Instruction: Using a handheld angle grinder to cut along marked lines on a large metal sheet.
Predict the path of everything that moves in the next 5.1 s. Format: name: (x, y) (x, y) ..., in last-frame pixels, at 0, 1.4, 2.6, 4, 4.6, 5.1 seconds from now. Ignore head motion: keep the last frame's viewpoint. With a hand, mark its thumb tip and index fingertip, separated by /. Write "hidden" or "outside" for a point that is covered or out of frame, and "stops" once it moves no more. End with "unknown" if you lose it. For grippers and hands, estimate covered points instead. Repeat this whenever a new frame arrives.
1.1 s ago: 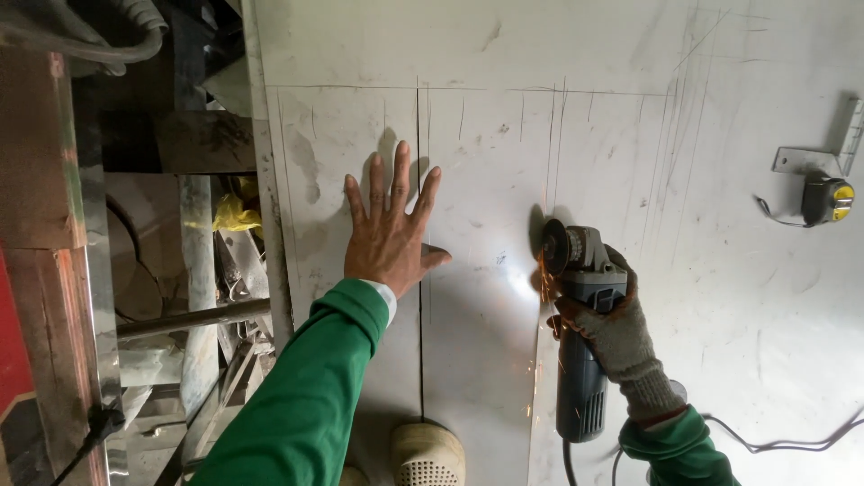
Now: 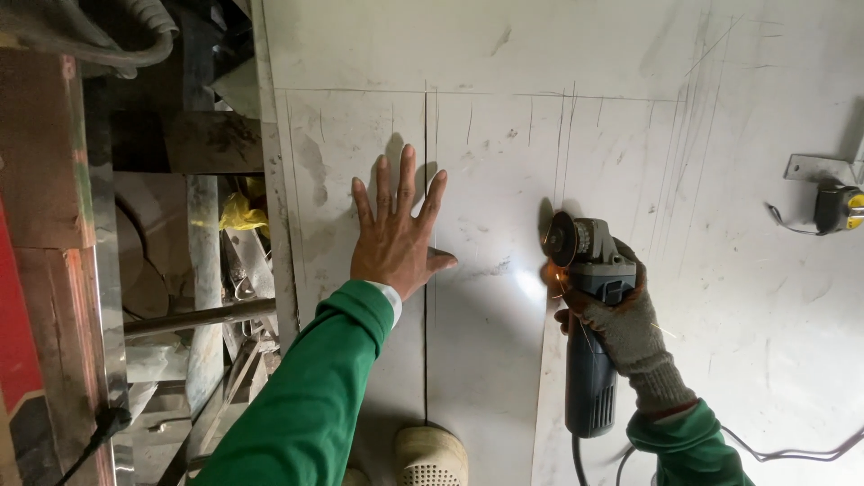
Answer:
black and grey angle grinder: (591, 319) (595, 296) (595, 281) (596, 264) (598, 262) (599, 256)
right hand: (553, 292)/(614, 232) (558, 275)/(609, 221) (557, 267)/(607, 210) (575, 242)/(616, 186) (595, 195)/(630, 171) (552, 232)/(604, 171)

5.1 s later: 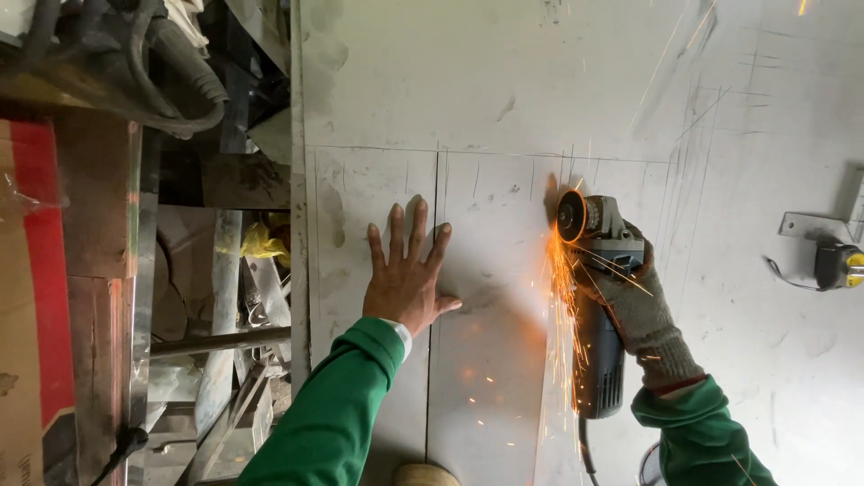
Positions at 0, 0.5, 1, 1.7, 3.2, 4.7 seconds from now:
black and grey angle grinder: (599, 302) (598, 306) (603, 292) (601, 294) (601, 282) (603, 263)
right hand: (554, 278)/(605, 221) (567, 280)/(613, 230) (568, 262)/(613, 213) (568, 265)/(612, 219) (567, 249)/(608, 206) (570, 230)/(607, 192)

